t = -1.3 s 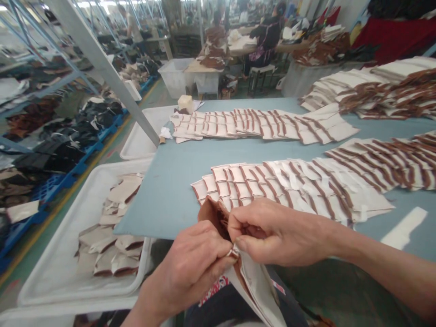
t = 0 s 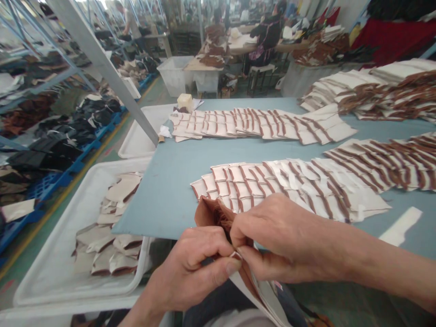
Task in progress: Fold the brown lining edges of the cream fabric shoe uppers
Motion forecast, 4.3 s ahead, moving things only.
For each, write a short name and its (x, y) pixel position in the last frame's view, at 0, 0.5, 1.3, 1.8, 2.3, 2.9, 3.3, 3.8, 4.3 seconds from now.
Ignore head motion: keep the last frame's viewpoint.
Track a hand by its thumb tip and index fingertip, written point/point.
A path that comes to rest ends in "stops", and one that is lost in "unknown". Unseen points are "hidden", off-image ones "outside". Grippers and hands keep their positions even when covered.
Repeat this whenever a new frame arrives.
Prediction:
cream shoe upper with brown lining: (244, 271) (241, 279) (261, 312) (262, 297) (257, 286) (237, 270) (218, 251) (212, 260) (218, 271)
left hand: (242, 263)/(227, 281) (243, 268)/(233, 281) (256, 317)/(257, 317) (251, 279)/(245, 305) (242, 263)/(228, 277) (219, 235)/(214, 259) (213, 243)/(222, 256) (211, 257)/(204, 274) (207, 240)/(217, 268)
right hand: (245, 240)/(249, 252) (251, 243)/(241, 244) (256, 289)/(261, 299) (267, 265)/(267, 279) (251, 250)/(263, 262) (228, 234)/(226, 231) (219, 244)/(226, 250) (209, 265)/(221, 275) (221, 269)/(233, 270)

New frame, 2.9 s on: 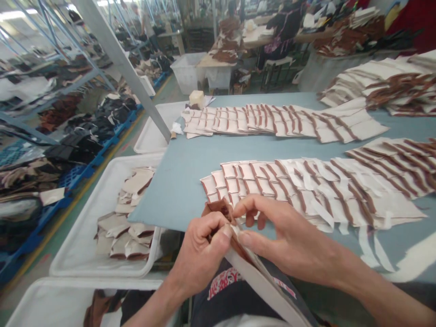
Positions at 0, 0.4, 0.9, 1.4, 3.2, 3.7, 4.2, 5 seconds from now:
cream shoe upper with brown lining: (245, 262) (226, 243) (219, 252) (225, 262) hidden hidden (251, 232) (257, 249)
white tape strip: (291, 174) (291, 174) (291, 174) (291, 174) (291, 174) (289, 162) (273, 167) (259, 195)
left hand: (228, 227)/(222, 249) (221, 235)/(230, 248) (219, 249)/(212, 264) (216, 232)/(224, 259) unknown
right hand: (237, 226)/(235, 223) (227, 237)/(234, 243) (217, 256)/(228, 267) (229, 259)/(240, 263) (319, 197)/(320, 196) (289, 166)/(293, 164) (278, 164)/(277, 164) (275, 171)/(263, 188)

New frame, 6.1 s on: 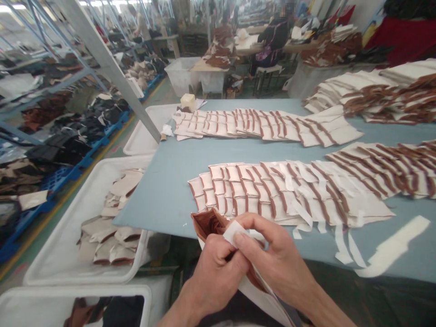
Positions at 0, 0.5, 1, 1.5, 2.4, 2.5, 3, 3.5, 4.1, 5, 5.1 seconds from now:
cream shoe upper with brown lining: (238, 268) (237, 271) (227, 261) (227, 228) (229, 233) (230, 234) (219, 224) (217, 230) (227, 234) (211, 236) (213, 236)
white tape strip: (235, 233) (233, 223) (233, 232) (246, 227) (232, 226) (233, 228) (231, 229) (235, 239) (234, 235) (224, 255) (225, 255)
left hand: (257, 246)/(251, 278) (239, 260)/(230, 251) (226, 247)/(220, 266) (228, 219)/(232, 237) (229, 210)/(221, 234) (229, 211)/(223, 234) (233, 225)/(233, 229) (223, 233)/(228, 235) (227, 224)/(224, 233) (207, 227)/(202, 240) (210, 226)/(203, 240)
right hand: (236, 234)/(231, 241) (229, 216)/(231, 227) (228, 219)/(229, 232) (245, 218)/(240, 230) (239, 216)/(228, 215) (240, 216)/(229, 215) (238, 220)/(226, 217) (228, 227)/(236, 238) (221, 226)/(227, 234) (214, 221)/(216, 230) (214, 216)/(218, 228)

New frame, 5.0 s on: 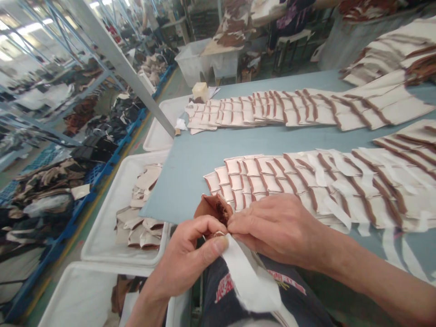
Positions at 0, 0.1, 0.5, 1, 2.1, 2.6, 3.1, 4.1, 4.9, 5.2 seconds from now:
cream shoe upper with brown lining: (232, 247) (234, 248) (244, 260) (237, 276) (234, 306) (239, 310) (238, 312) (234, 303) (253, 307) (256, 301)
white tape strip: (249, 275) (250, 275) (244, 283) (249, 277) (254, 311) (259, 315) (255, 314) (253, 316) (264, 297) (262, 287)
left hand: (227, 238)/(222, 248) (230, 236)/(223, 248) (230, 238)/(220, 250) (230, 239)/(229, 252) (227, 275)/(235, 280) (225, 272)/(228, 285) (225, 276)/(236, 283) (228, 279)/(220, 295) (255, 264)/(228, 281) (254, 262)/(230, 282)
right hand: (234, 232)/(237, 240) (235, 225)/(239, 237) (245, 229)/(241, 240) (242, 246)/(240, 241) (245, 288)/(248, 288) (243, 276)/(252, 292) (234, 283)/(243, 282) (245, 276)/(244, 293) (246, 261)/(256, 267) (252, 251)/(253, 262)

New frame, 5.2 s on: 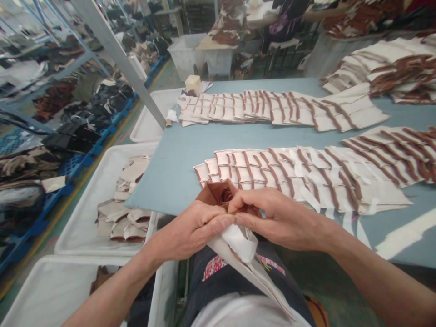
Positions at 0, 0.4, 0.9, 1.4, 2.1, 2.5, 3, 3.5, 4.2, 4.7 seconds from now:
cream shoe upper with brown lining: (235, 253) (224, 228) (214, 222) (217, 221) (224, 232) (216, 236) (229, 253) (228, 244) (231, 236) (232, 237)
white tape strip: (240, 242) (232, 215) (224, 217) (229, 218) (228, 218) (234, 244) (250, 270) (252, 268) (244, 241) (245, 243)
left hand: (235, 221)/(214, 242) (219, 205)/(203, 226) (217, 201)/(206, 221) (219, 216)/(204, 228) (212, 211)/(211, 221) (198, 228)/(199, 240) (214, 237)/(216, 253) (214, 239)/(223, 248) (220, 217)/(209, 227) (228, 214)/(212, 225)
right hand: (234, 216)/(235, 224) (228, 216)/(233, 224) (222, 218)/(234, 233) (228, 219)/(239, 233) (227, 219)/(238, 234) (251, 228)/(246, 218) (230, 225)/(230, 225) (237, 226)/(238, 234) (232, 210)/(239, 210) (233, 213)/(240, 214)

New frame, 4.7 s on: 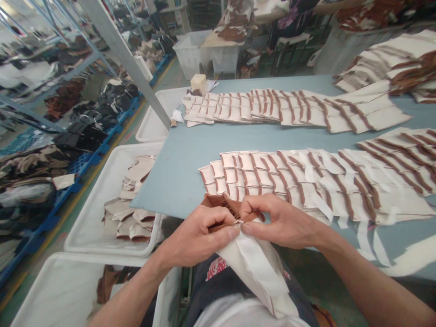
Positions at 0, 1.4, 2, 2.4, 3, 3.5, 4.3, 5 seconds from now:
cream shoe upper with brown lining: (244, 254) (232, 253) (229, 262) (256, 317) outside (263, 319) (252, 299) (254, 288)
white tape strip: (259, 263) hidden (197, 295) outside outside outside outside outside
left hand: (239, 229)/(222, 240) outside (189, 244)/(189, 259) (240, 268)/(245, 256) (259, 270)/(251, 278) (239, 254)/(242, 268) (232, 241)/(236, 252) (234, 233)/(234, 238)
right hand: (244, 226)/(252, 228) (269, 288)/(271, 287) (267, 222)/(268, 237) (271, 252)/(274, 274) (281, 259)/(279, 276) (266, 246)/(263, 253) (260, 235)/(261, 246) (252, 229)/(255, 240)

